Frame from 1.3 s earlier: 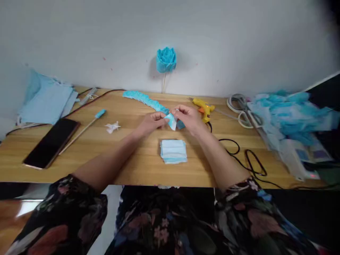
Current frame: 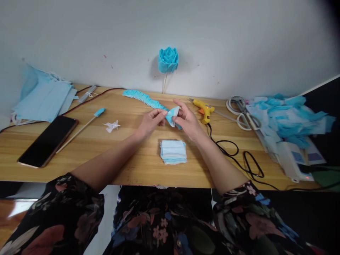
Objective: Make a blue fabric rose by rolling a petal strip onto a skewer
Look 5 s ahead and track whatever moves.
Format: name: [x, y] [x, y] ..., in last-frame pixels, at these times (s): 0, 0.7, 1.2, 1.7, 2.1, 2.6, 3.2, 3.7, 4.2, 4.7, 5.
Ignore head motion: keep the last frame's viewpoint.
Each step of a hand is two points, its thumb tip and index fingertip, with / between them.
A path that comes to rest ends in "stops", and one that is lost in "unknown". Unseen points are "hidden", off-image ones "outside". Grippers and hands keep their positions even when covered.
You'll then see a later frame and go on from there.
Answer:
folded blue and white fabric petal: [172, 116] [170, 117] [166, 111] stops
yellow hot glue gun: [203, 108] [203, 108] [203, 108] [206, 108] [230, 89] [202, 108] [193, 113] stops
left hand: [170, 112]/[166, 117] [170, 114]/[166, 117] [165, 108]/[160, 113] [163, 106]/[159, 112] stops
right hand: [170, 118]/[170, 101] [174, 112]/[173, 101] [210, 108]/[211, 114] [206, 115]/[205, 116] [212, 103]/[214, 101] [196, 114]/[191, 119] [192, 118]/[186, 127] [189, 119]/[186, 128] [190, 119]/[188, 129] stops

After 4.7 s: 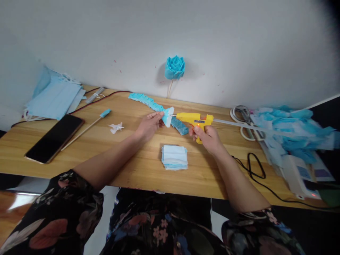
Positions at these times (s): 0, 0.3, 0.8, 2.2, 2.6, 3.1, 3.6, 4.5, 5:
yellow hot glue gun: [196, 120] [195, 121] [197, 121] [194, 123] [193, 123] [192, 124] [223, 109] [226, 122] [228, 123]
left hand: [166, 111]/[164, 118] [166, 111]/[164, 118] [164, 108]/[162, 117] [166, 112]/[165, 115] [166, 112]/[165, 115] [165, 112]/[165, 114] [163, 109]/[162, 111] stops
right hand: [194, 126]/[191, 135] [193, 127]/[191, 136] [195, 127]/[190, 133] [190, 129]/[189, 138] [188, 129]/[190, 138] [187, 130]/[190, 139] [220, 111]/[210, 112] [227, 118]/[222, 122] [230, 119]/[223, 121]

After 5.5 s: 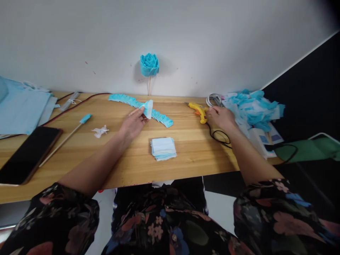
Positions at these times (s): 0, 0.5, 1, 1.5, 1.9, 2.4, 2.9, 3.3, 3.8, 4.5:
folded blue and white fabric petal: [148, 108] [148, 108] [147, 108] [147, 108] [149, 109] [151, 110] [157, 116] [159, 115] [158, 118] [153, 111]
left hand: [145, 106]/[145, 108] [144, 105]/[144, 109] [144, 106]/[144, 108] [144, 106]/[144, 108] [146, 106]/[145, 109] [149, 106]/[147, 111] [156, 113]/[155, 116] [152, 106]/[153, 111] [156, 113]/[153, 117] [149, 107]/[146, 113]
right hand: [209, 109]/[207, 113] [211, 122]/[205, 117] [210, 123]/[203, 120] [208, 121]/[202, 120] [167, 110]/[162, 107] [159, 110]/[156, 111] [162, 108]/[160, 111] [163, 107]/[164, 112] [161, 110]/[160, 113] [167, 105]/[167, 111]

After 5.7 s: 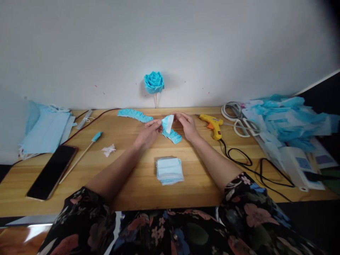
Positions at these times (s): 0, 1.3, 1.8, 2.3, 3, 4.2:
folded blue and white fabric petal: [168, 123] [162, 121] [162, 121] [163, 121] [158, 122] [155, 139]
left hand: [163, 119]/[161, 125] [162, 119]/[159, 124] [162, 119]/[159, 123] [162, 119]/[159, 123] [157, 118]/[155, 124] [171, 125]/[169, 123]
right hand: [176, 113]/[171, 116] [172, 115]/[169, 120] [173, 115]/[173, 118] [171, 116]/[170, 117] [176, 113]/[177, 127] [166, 122]/[170, 129]

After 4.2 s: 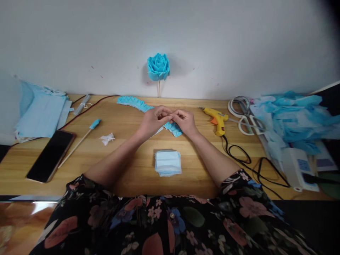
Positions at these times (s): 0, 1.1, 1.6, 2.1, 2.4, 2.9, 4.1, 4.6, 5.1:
left hand: [173, 117]/[171, 115] [155, 115]/[146, 120] [113, 215]/[107, 225] [110, 210]/[122, 188] [162, 122]/[165, 116] [170, 120]/[170, 120] [150, 122]/[149, 126] [150, 121]/[150, 122] [151, 125]/[149, 128]
right hand: [167, 114]/[171, 121] [173, 108]/[175, 118] [174, 108]/[174, 115] [170, 113]/[171, 115] [167, 116]/[169, 122] [166, 116]/[170, 125] [177, 108]/[175, 111] [177, 105]/[172, 112] [176, 105]/[172, 113]

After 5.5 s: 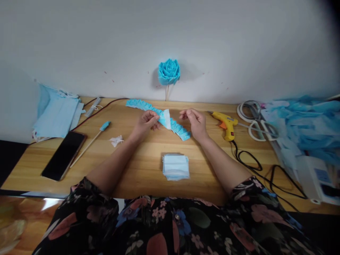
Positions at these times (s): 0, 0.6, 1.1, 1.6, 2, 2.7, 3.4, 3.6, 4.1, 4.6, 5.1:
folded blue and white fabric petal: [165, 119] [169, 122] [172, 127] [173, 125] [173, 125] [173, 125] [172, 126] [173, 125] [171, 125] [169, 121] [170, 123]
left hand: [162, 115]/[155, 118] [166, 118]/[159, 121] [165, 119]/[162, 120] [162, 119]/[161, 121] [164, 120]/[162, 121] [162, 118]/[162, 119] [163, 118]/[164, 121] [165, 121]/[164, 123] [170, 125]/[169, 124] [165, 120]/[161, 123] [166, 120]/[163, 123]
right hand: [187, 109]/[180, 115] [176, 117]/[171, 108] [175, 118]/[172, 110] [176, 117]/[174, 112] [176, 117]/[174, 112] [176, 117]/[174, 113] [176, 117]/[173, 113] [176, 118]/[173, 113] [175, 117]/[172, 114] [180, 113]/[173, 110] [174, 119]/[174, 123]

